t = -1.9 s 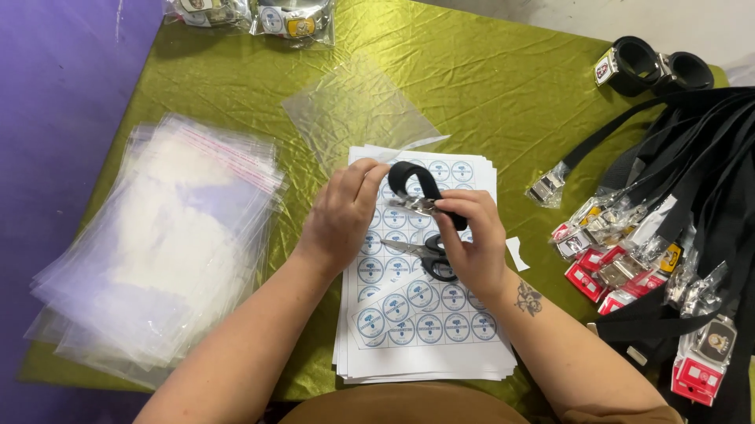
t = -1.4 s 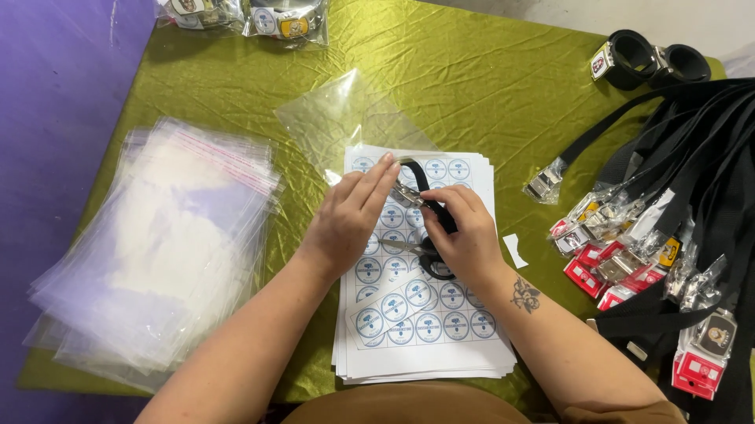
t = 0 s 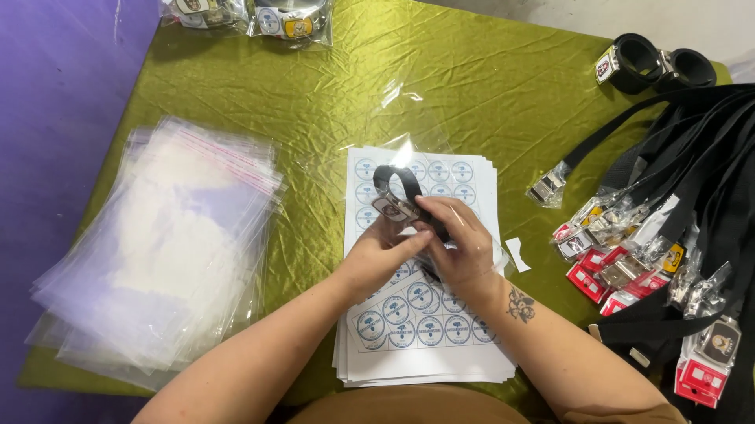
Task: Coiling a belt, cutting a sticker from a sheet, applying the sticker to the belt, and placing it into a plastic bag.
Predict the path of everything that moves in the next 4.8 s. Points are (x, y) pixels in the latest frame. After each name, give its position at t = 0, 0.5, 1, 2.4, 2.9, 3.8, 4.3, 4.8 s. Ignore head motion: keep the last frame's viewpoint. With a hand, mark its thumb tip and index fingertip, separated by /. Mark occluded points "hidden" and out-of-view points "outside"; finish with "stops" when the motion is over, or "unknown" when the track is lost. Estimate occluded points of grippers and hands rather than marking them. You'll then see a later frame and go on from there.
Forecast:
coiled black belt with metal buckle: (402, 197) (391, 204) (414, 182) (401, 188) (407, 188) (405, 183) (405, 189) (413, 181)
clear plastic bag: (395, 159) (394, 180) (435, 208) (416, 201) (418, 200) (416, 199) (417, 198) (433, 209)
left hand: (444, 230)/(429, 210) (354, 175)/(384, 166) (410, 214)/(428, 194) (358, 182)/(386, 166) (363, 184)/(386, 163) (388, 205)/(386, 166) (387, 206)/(381, 161) (417, 227)/(417, 181)
right hand: (413, 218)/(417, 197) (391, 243)/(403, 195) (406, 234)/(411, 222) (395, 241)/(409, 214) (407, 238)/(417, 225) (397, 243)/(402, 212) (409, 234)/(404, 220) (406, 236)/(410, 223)

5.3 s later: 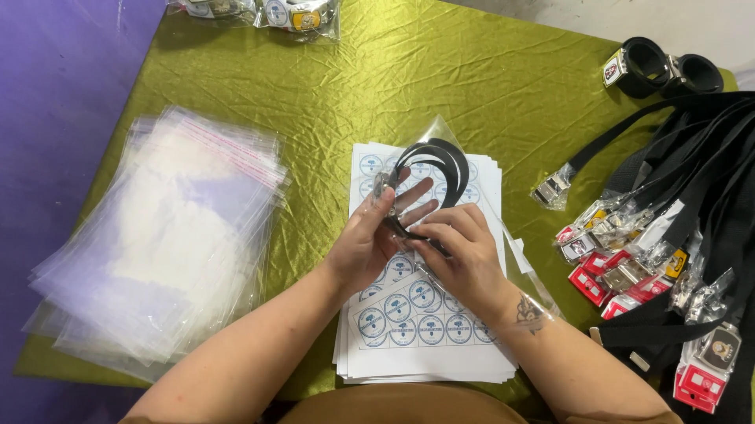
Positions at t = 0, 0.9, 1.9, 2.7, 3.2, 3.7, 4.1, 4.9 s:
coiled black belt with metal buckle: (425, 186) (393, 159) (381, 146) stops
clear plastic bag: (446, 214) (431, 170) (415, 148) stops
black-handled scissors: (433, 253) (433, 253) (433, 253) (499, 195) (503, 199) (498, 201) (497, 203) (440, 265)
cut-out sticker with round blue logo: hidden hidden hidden hidden (429, 221) (419, 229) (415, 217) (413, 221)
left hand: (389, 191)/(410, 171) (361, 161)/(359, 157) (410, 315)/(400, 274) (433, 247)/(433, 226) (429, 228)/(429, 222) (431, 231)/(428, 221) (423, 222)/(424, 213) (428, 221)/(418, 228)
right hand: (412, 235)/(413, 227) (470, 193)/(458, 177) (488, 227)/(468, 208) (503, 208)/(502, 195) (505, 207)/(477, 206) (505, 202)/(473, 205) (502, 206)/(472, 209) (439, 300)/(421, 274)

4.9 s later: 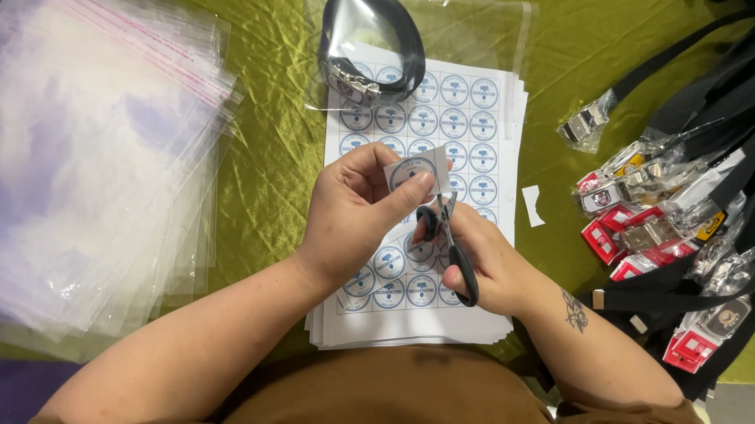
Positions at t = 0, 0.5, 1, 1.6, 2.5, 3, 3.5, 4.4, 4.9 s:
black-handled scissors: (448, 236) (450, 236) (450, 235) (448, 230) (445, 225) (447, 226) (447, 223) (440, 199) (445, 211)
cut-out sticker with round blue logo: (416, 174) (423, 184) (424, 182) (422, 180) (417, 182) (422, 189) (422, 188) (394, 154) (444, 193)
left hand: (438, 176)/(422, 184) (438, 189)/(408, 202) (439, 189)/(407, 202) (436, 187)/(413, 197) (423, 173)/(414, 173) (430, 180)/(420, 185) (430, 178)/(425, 182) (397, 139)/(400, 130) (450, 193)/(446, 183)
right hand: (443, 281)/(417, 233) (452, 269)/(420, 232) (452, 268)/(421, 235) (447, 260)/(425, 239) (436, 256)/(432, 248) (440, 257)/(430, 245) (436, 253)/(435, 247) (455, 212)/(461, 179) (458, 207)/(461, 205)

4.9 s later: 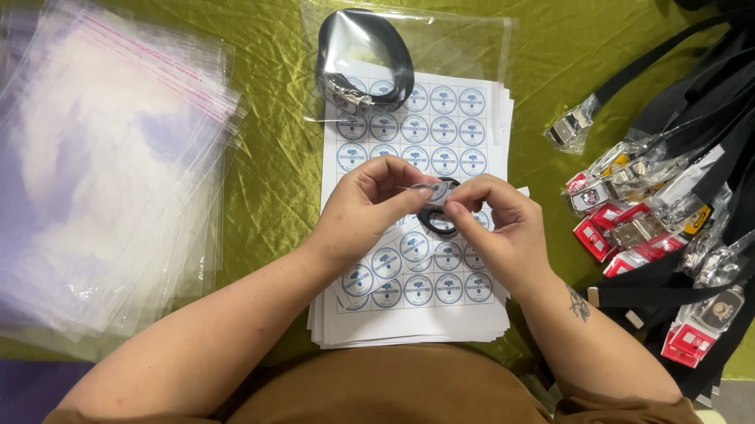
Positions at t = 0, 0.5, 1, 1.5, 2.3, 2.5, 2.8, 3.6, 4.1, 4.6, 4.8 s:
coiled black belt with metal buckle: (366, 61) (366, 61) (366, 61) (366, 61) (366, 61) (366, 61) (366, 61) (365, 64) (364, 65) (376, 80) (379, 82)
clear plastic bag: (408, 68) (408, 68) (408, 68) (408, 68) (408, 68) (408, 68) (408, 68) (421, 66) (419, 67) (420, 82) (432, 86)
cut-out sticker with round blue logo: (432, 192) (447, 191) (452, 183) (449, 177) (449, 177) (457, 187) (581, 75) (565, 47) (517, 64) (469, 88) (470, 77)
left hand: (437, 191)/(433, 182) (429, 198)/(432, 198) (425, 196)/(432, 195) (424, 192)/(429, 190) (423, 191)/(428, 190) (429, 196)/(430, 191) (365, 123)/(342, 66) (335, 111)/(322, 58) (334, 113)/(319, 58) (342, 120)/(342, 63) (341, 118)/(342, 63)
right hand: (446, 205)/(448, 203) (465, 190)/(465, 190) (516, 176)/(538, 137) (488, 188)/(512, 155) (479, 182)/(517, 145) (465, 193)/(462, 178) (584, 84)/(573, 85) (565, 54)/(554, 59) (522, 71)/(517, 70) (477, 85)/(466, 80) (480, 83)/(468, 78)

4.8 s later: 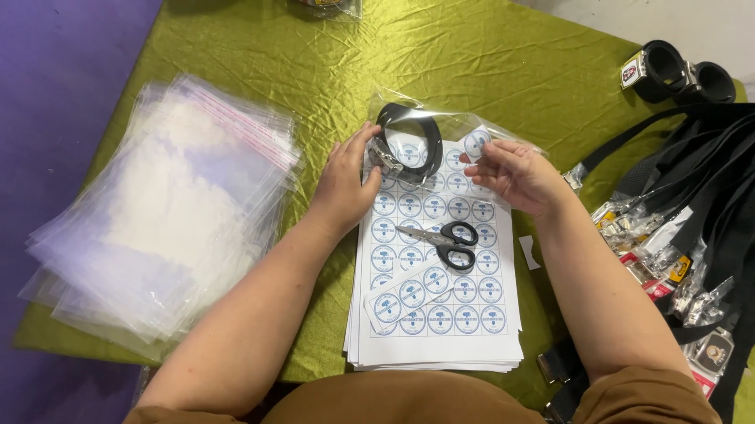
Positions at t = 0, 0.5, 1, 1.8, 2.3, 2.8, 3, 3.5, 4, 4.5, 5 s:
coiled black belt with metal buckle: (407, 144) (424, 160) (423, 161) (423, 163) (421, 163) (423, 165) (423, 165) (426, 166) (428, 157) (414, 181) (403, 177)
clear plastic bag: (448, 148) (457, 169) (463, 174) (463, 177) (461, 180) (462, 181) (462, 182) (466, 183) (478, 148) (447, 156) (425, 127)
cut-out sticker with round blue logo: (478, 144) (453, 171) (429, 171) (410, 175) (398, 163) (396, 165) (393, 166) hidden hidden hidden hidden
left hand: (376, 170)/(380, 129) (402, 195)/(404, 147) (413, 202)/(400, 145) (414, 199)/(403, 139) (415, 199)/(405, 140) (415, 200)/(404, 140) (415, 200)/(405, 140) (415, 200)/(407, 144) (418, 204)/(396, 146) (396, 163)/(380, 154) (370, 145)/(364, 150)
right hand: (486, 148)/(476, 145) (463, 178)/(455, 168) (449, 177)/(436, 171) (429, 176)/(421, 177) (425, 173)/(405, 172) (429, 177)/(412, 173) (425, 178)/(402, 173) (445, 183)/(417, 164) (581, 129)/(572, 104) (489, 169)/(485, 170) (463, 141)/(460, 142)

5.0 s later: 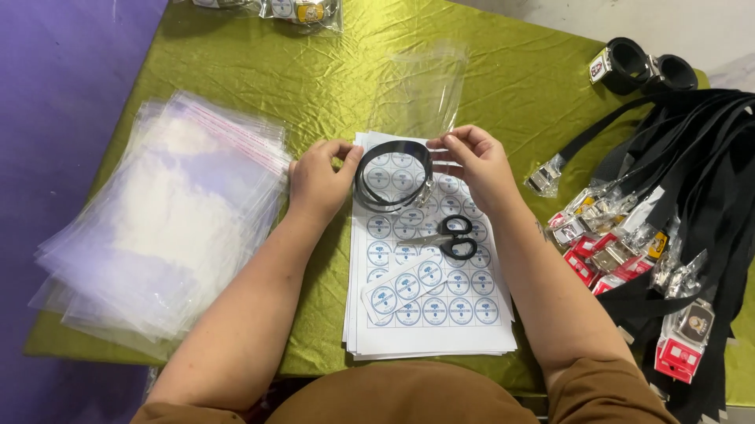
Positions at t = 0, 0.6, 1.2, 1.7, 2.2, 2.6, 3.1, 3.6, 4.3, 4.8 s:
coiled black belt with metal buckle: (393, 175) (396, 156) (394, 156) (393, 160) (394, 156) (394, 155) (401, 181) (405, 130) (392, 142) (394, 144)
clear plastic bag: (409, 127) (422, 118) (417, 107) (416, 104) (411, 106) (405, 135) (398, 172) (406, 128) (391, 143) (391, 144)
cut-out sticker with round blue logo: hidden hidden hidden hidden hidden hidden (424, 216) (400, 173) (372, 174) (372, 170)
left hand: (360, 147)/(354, 153) (355, 133)/(354, 130) (348, 131)/(342, 120) (347, 129)/(342, 121) (347, 127)/(343, 116) (344, 128)/(343, 125) (329, 119)/(336, 119) (365, 141)/(366, 122) (364, 143)/(357, 135) (355, 135)/(350, 130)
right hand: (446, 138)/(444, 139) (473, 126)/(469, 125) (458, 136)/(470, 122) (456, 137)/(468, 135) (462, 133)/(467, 124) (467, 130)/(465, 128) (473, 133)/(472, 135) (482, 131)/(475, 134) (432, 157)/(422, 162) (426, 162)/(418, 161)

